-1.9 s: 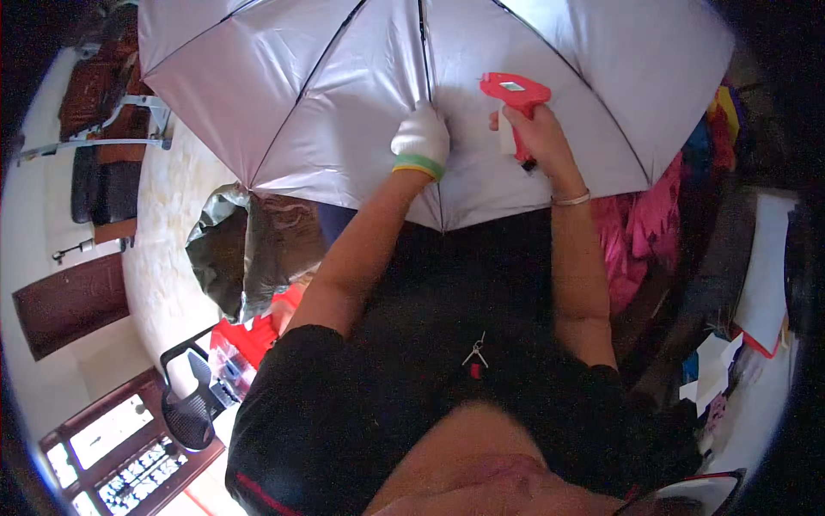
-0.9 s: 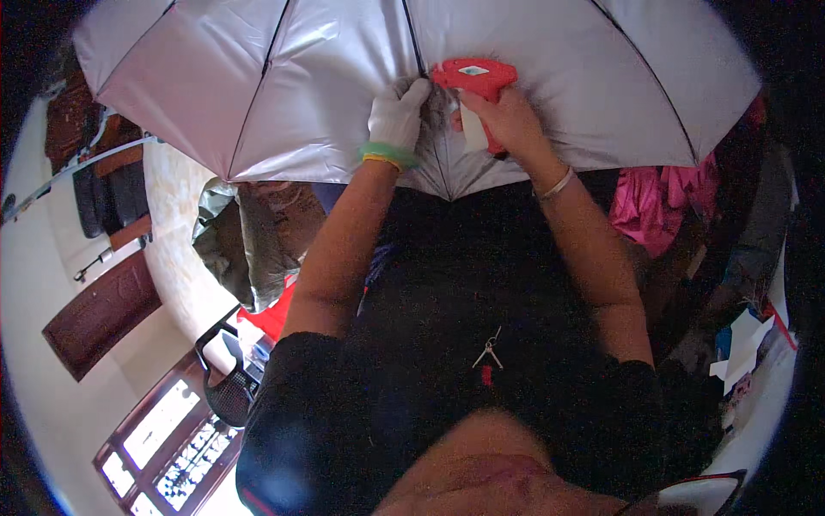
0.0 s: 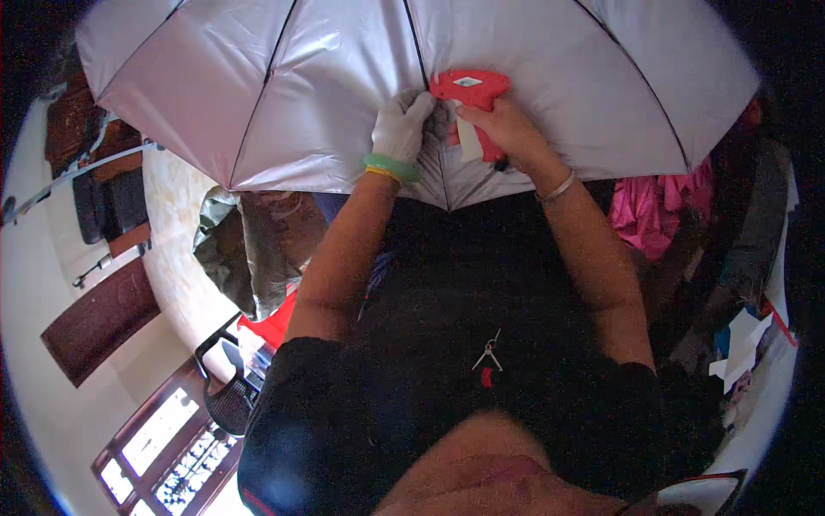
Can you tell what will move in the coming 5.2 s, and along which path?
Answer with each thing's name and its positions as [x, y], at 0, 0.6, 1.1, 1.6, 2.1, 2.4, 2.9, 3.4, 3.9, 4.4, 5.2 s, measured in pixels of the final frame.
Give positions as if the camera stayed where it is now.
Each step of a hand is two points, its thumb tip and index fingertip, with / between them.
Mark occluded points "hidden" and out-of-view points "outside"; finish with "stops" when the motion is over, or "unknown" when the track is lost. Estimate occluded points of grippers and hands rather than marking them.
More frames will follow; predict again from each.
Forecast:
pink umbrella with silver lining: [412, 62] [413, 2] outside [406, 3] outside [393, 0] [393, 5] [392, 5] [404, 7] [410, 18] [410, 58]
red tagging gun: [473, 94] [605, 52] [582, 75] outside outside outside outside outside [541, 41] [522, 47] [470, 94]
left hand: [432, 98]/[428, 99] [424, 45]/[392, 8] [373, 28]/outside [417, 21]/[385, 7] outside/[405, 2] outside outside outside [428, 40]/[388, 14] [438, 80]/[413, 84] [427, 96]/[425, 101]
right hand: [459, 107]/[452, 110] [580, 60]/[558, 45] [569, 75]/[557, 66] outside/[473, 1] outside outside [446, 1]/outside [435, 4]/[436, 8] [530, 58]/[518, 46] [511, 68]/[504, 72] [459, 113]/[466, 100]

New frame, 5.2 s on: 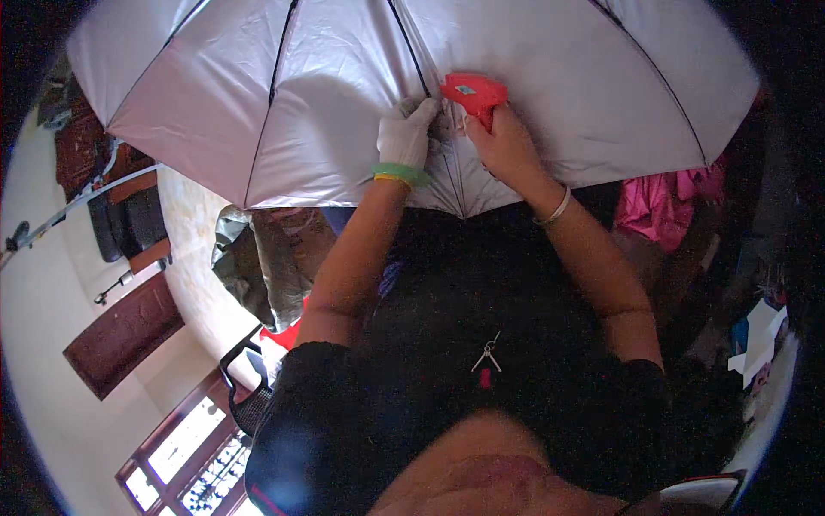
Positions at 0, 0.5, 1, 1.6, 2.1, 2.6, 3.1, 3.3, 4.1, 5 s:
pink umbrella with silver lining: [412, 64] [408, 65] [410, 64] [410, 27] outside [390, 5] [394, 12] [391, 12] [385, 15] [386, 18]
red tagging gun: [476, 97] [477, 99] [479, 102] [474, 94] [669, 42] [562, 69] outside outside outside outside
left hand: [433, 102]/[432, 107] [427, 103]/[425, 104] [424, 104]/[426, 103] [429, 94]/[425, 89] [358, 52]/[345, 4] [419, 54]/[382, 17] [421, 31]/[381, 18] [403, 9]/[381, 16] [383, 8]/[389, 16] [389, 2]/[400, 11]
right hand: [466, 117]/[473, 103] [469, 120]/[469, 120] [465, 117]/[460, 118] [456, 109]/[463, 124] [646, 33]/[626, 23] [544, 78]/[532, 69] outside outside [431, 15]/[425, 13] [469, 15]/[463, 20]

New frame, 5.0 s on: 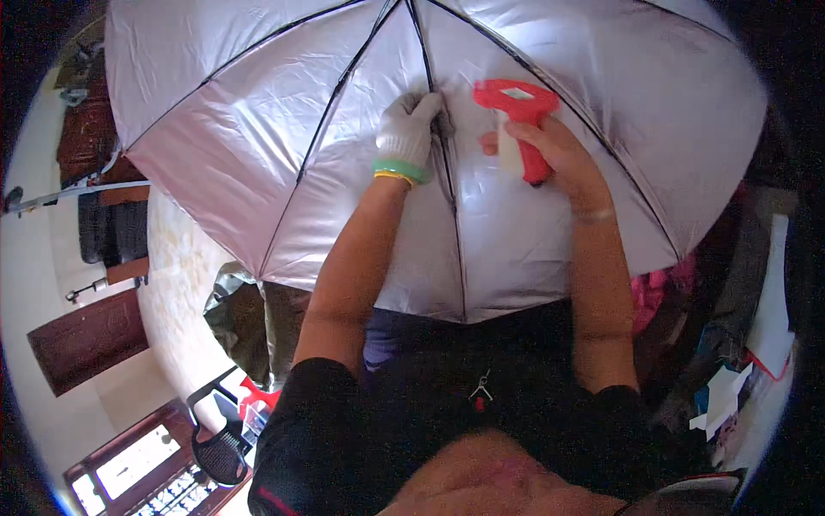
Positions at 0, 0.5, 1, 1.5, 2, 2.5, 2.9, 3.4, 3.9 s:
pink umbrella with silver lining: [428, 110] [439, 115] [439, 160] [441, 172] [440, 169] [442, 168] [446, 157] [434, 74] [441, 96]
red tagging gun: [520, 108] [548, 156] [500, 199] [495, 205] [496, 207] [494, 209] [493, 202] [685, 186] [567, 206]
left hand: [436, 95]/[441, 104] [463, 185]/[437, 172] [464, 199]/[454, 190] [453, 205]/[448, 201] [449, 203]/[449, 201] [450, 205]/[456, 203] [459, 201]/[464, 200] [404, 125]/[407, 84] [452, 143]/[415, 115]
right hand: [507, 128]/[498, 128] [535, 177]/[524, 166] [492, 213]/[482, 207] [485, 227]/[487, 216] [482, 222]/[478, 218] [480, 224]/[477, 222] [476, 227]/[475, 230] [674, 185]/[660, 163] [552, 222]/[540, 210]

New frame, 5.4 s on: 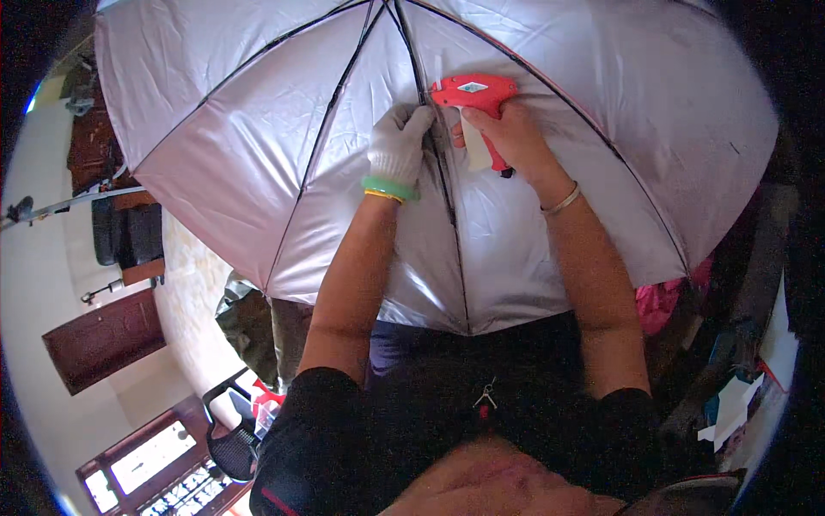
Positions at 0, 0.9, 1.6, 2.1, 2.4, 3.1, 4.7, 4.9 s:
pink umbrella with silver lining: [423, 116] [423, 116] [435, 146] [436, 168] [430, 171] [432, 172] [456, 4] [422, 5]
red tagging gun: [477, 99] [547, 163] [522, 167] [484, 200] [486, 202] [488, 204] [725, 355] [716, 351]
left hand: [427, 110]/[430, 118] [422, 91]/[417, 90] [456, 185]/[435, 175] [448, 198]/[451, 201] [441, 200]/[442, 202] [441, 203]/[445, 213] outside outside
right hand: [465, 110]/[461, 106] [535, 186]/[528, 173] [511, 182]/[503, 173] [475, 223]/[477, 205] [476, 222]/[477, 206] [472, 219]/[468, 216] [713, 365]/[722, 370] [708, 352]/[720, 360]

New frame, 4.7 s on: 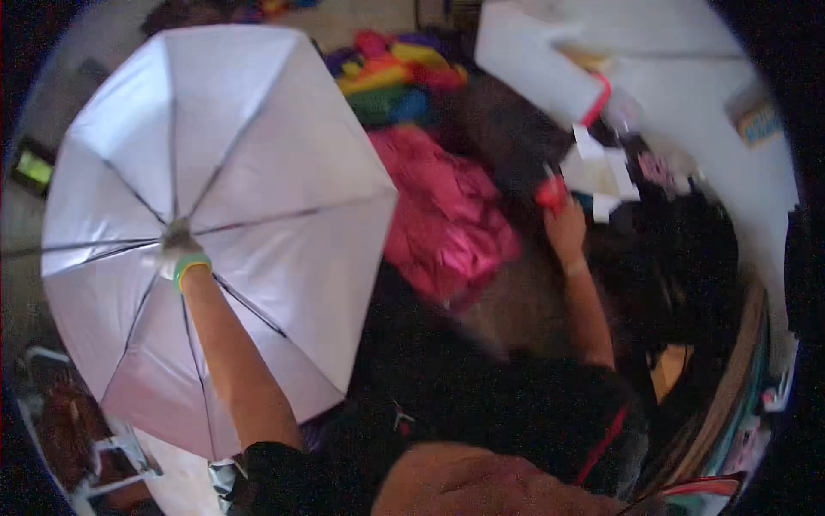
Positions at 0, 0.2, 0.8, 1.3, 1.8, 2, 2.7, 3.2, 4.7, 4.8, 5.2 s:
pink umbrella with silver lining: [206, 235] [187, 252] [36, 356] hidden hidden hidden [241, 265] [136, 176] [197, 507] [219, 498] hidden
red tagging gun: [550, 193] [543, 204] [548, 213] stops
left hand: [155, 240]/[176, 228] [111, 268]/[126, 231] [38, 258]/[43, 248] unknown
right hand: [552, 210]/[564, 199] [540, 213]/[555, 200] outside/[533, 515] [303, 386]/[297, 375] [297, 395]/[293, 390] [271, 393]/[264, 391] [315, 234]/[307, 218] [154, 133]/[136, 136] [233, 370]/[218, 368] [251, 357]/[237, 358] [305, 316]/[293, 307]

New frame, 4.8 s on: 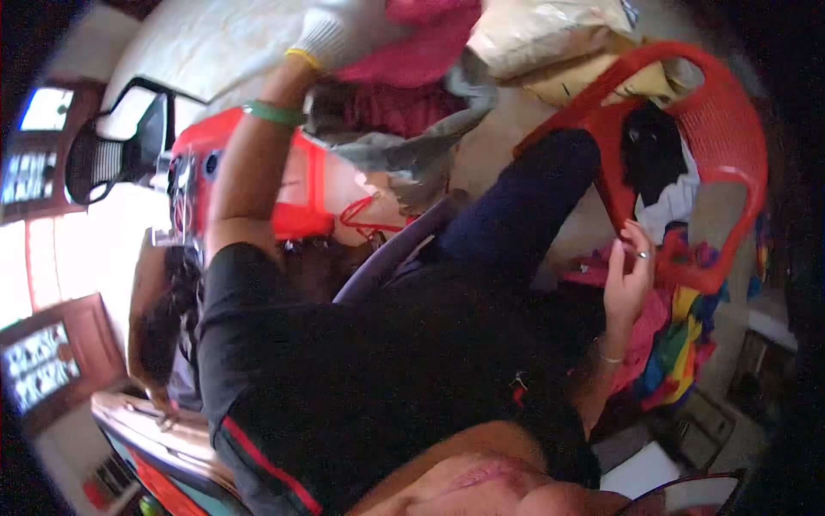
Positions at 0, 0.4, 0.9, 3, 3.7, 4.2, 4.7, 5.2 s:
pink umbrella with silver lining: hidden hidden [564, 377] [648, 277] [629, 223] [751, 220] hidden hidden
left hand: [405, 19]/outside [424, 130]/[453, 120] [407, 62]/[408, 44] [602, 244]/[624, 231] [596, 250]/[601, 261] [696, 290]/[686, 297] unknown
right hand: [625, 243]/[632, 225] [601, 273]/[612, 263] [529, 396]/[535, 393] [759, 272]/[769, 233] [594, 299]/[579, 285] [644, 309]/[632, 305] [765, 340]/[749, 334] [785, 277]/[771, 283]

